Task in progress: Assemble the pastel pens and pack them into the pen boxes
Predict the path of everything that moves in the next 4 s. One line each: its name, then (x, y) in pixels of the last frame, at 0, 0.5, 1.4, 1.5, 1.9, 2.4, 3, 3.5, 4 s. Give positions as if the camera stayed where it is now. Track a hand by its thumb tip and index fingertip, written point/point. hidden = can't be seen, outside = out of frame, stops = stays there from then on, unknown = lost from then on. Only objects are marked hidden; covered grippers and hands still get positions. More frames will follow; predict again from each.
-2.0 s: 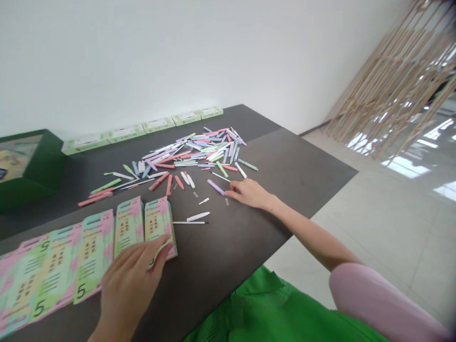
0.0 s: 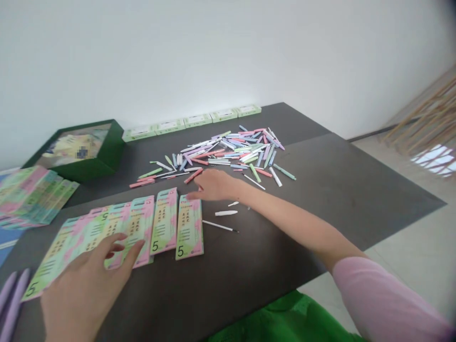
pair of purple pens: (11, 304) (11, 304) (11, 304) (11, 304) outside outside (112, 252) (103, 242) (103, 231)
left hand: (138, 242)/(125, 238) (115, 281)/(105, 267) unknown
right hand: (186, 196)/(200, 189) (189, 264)/(182, 243) (160, 271)/(175, 254) (154, 269)/(169, 254) (174, 248)/(180, 244) (129, 271)/(151, 246) (88, 275)/(133, 254) (89, 248)/(121, 240) (91, 199)/(118, 203)

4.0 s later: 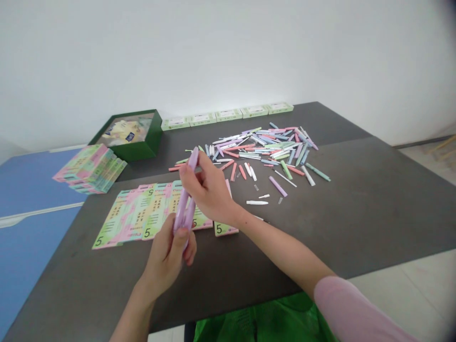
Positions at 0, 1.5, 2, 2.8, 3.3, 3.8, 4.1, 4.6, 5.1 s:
pair of purple pens: (187, 194) (132, 203) (124, 212) (148, 212) (142, 214) (145, 211) (128, 211) (78, 220) (54, 241)
right hand: (172, 168)/(184, 176) (160, 248)/(167, 239) (160, 262)/(169, 241) (161, 249)/(170, 254) (163, 249)/(171, 252) (169, 241)/(178, 246) (173, 248)/(182, 250) (155, 263)/(176, 249) (118, 298)/(143, 280)

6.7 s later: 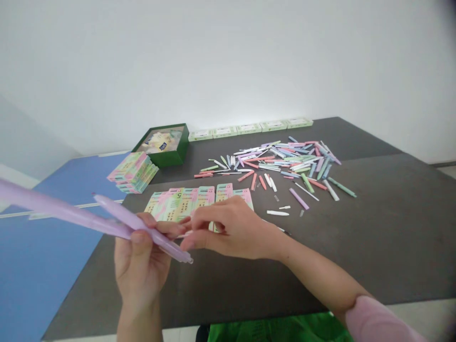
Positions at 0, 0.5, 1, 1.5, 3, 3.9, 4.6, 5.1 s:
pair of purple pens: (121, 224) (148, 227) (206, 203) (168, 204) (191, 187) (185, 190) (182, 195) (163, 217)
left hand: (144, 233)/(154, 226) (166, 245)/(174, 256) (150, 238)/(156, 241) (165, 239)/(163, 254) (177, 244)/(182, 216) unknown
right hand: (174, 243)/(194, 236) (144, 247)/(170, 237) (208, 159)/(203, 178) unknown

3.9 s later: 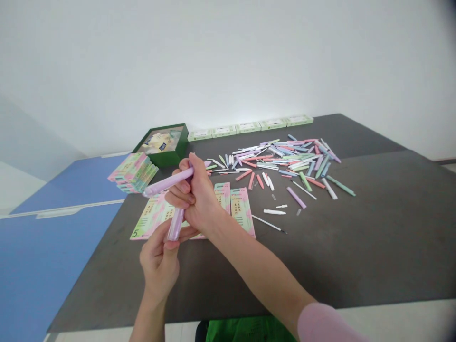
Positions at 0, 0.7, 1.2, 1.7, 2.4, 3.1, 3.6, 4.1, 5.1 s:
pair of purple pens: (178, 190) (176, 195) (155, 216) (176, 175) (176, 177) (162, 188) (162, 198) (202, 262) (209, 131)
right hand: (185, 154)/(189, 174) (184, 161)/(189, 179) (162, 149)/(158, 195) (157, 147)/(179, 172) (190, 142)/(191, 164) (184, 146)/(179, 171) (156, 138)/(172, 183) (188, 263)/(202, 268) (228, 84)/(216, 121)

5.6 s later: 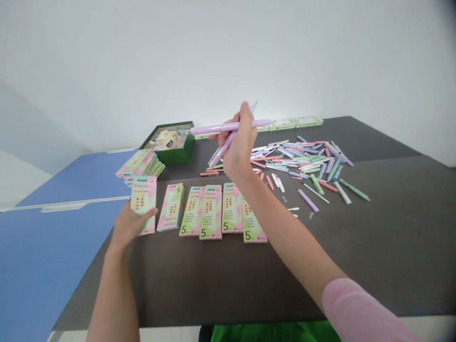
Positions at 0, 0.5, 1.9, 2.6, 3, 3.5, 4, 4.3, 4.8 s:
pair of purple pens: (232, 131) (269, 144) hidden hidden outside (455, 128) hidden hidden hidden
pink and green pen box: (143, 204) (184, 229) (253, 210) (257, 197) (257, 192) (259, 189) (255, 189) (258, 191) (256, 205)
left hand: (158, 206)/(145, 205) (198, 221)/(189, 214) (270, 232)/(237, 187) (274, 214)/(245, 180) (271, 208)/(240, 177) (269, 206)/(244, 172) (265, 205)/(244, 166) (268, 207)/(248, 168) (273, 221)/(254, 171)
right hand: (253, 96)/(236, 125) (258, 81)/(258, 121) (424, 227)/outside unknown

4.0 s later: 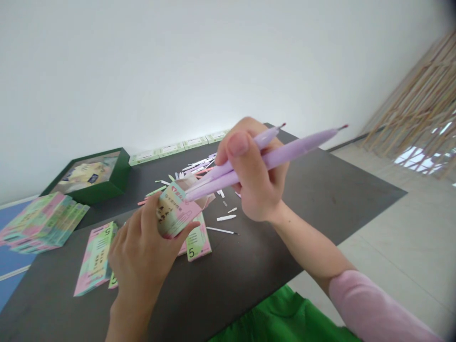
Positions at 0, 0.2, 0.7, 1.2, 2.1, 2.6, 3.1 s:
pair of purple pens: (253, 161) (244, 172) (258, 163) (291, 185) hidden hidden hidden
pink and green pen box: (177, 210) (178, 212) (176, 226) (176, 221) (166, 236) (172, 225) (139, 223)
left hand: (193, 221)/(157, 192) (194, 223)/(159, 194) (200, 235)/(168, 194) (191, 233)/(160, 196) (195, 247)/(177, 204) (194, 228)/(164, 207) (178, 225)/(154, 210)
right hand: (226, 131)/(233, 177) (201, 159)/(219, 188) (220, 137)/(240, 183) (209, 196)/(236, 225) unknown

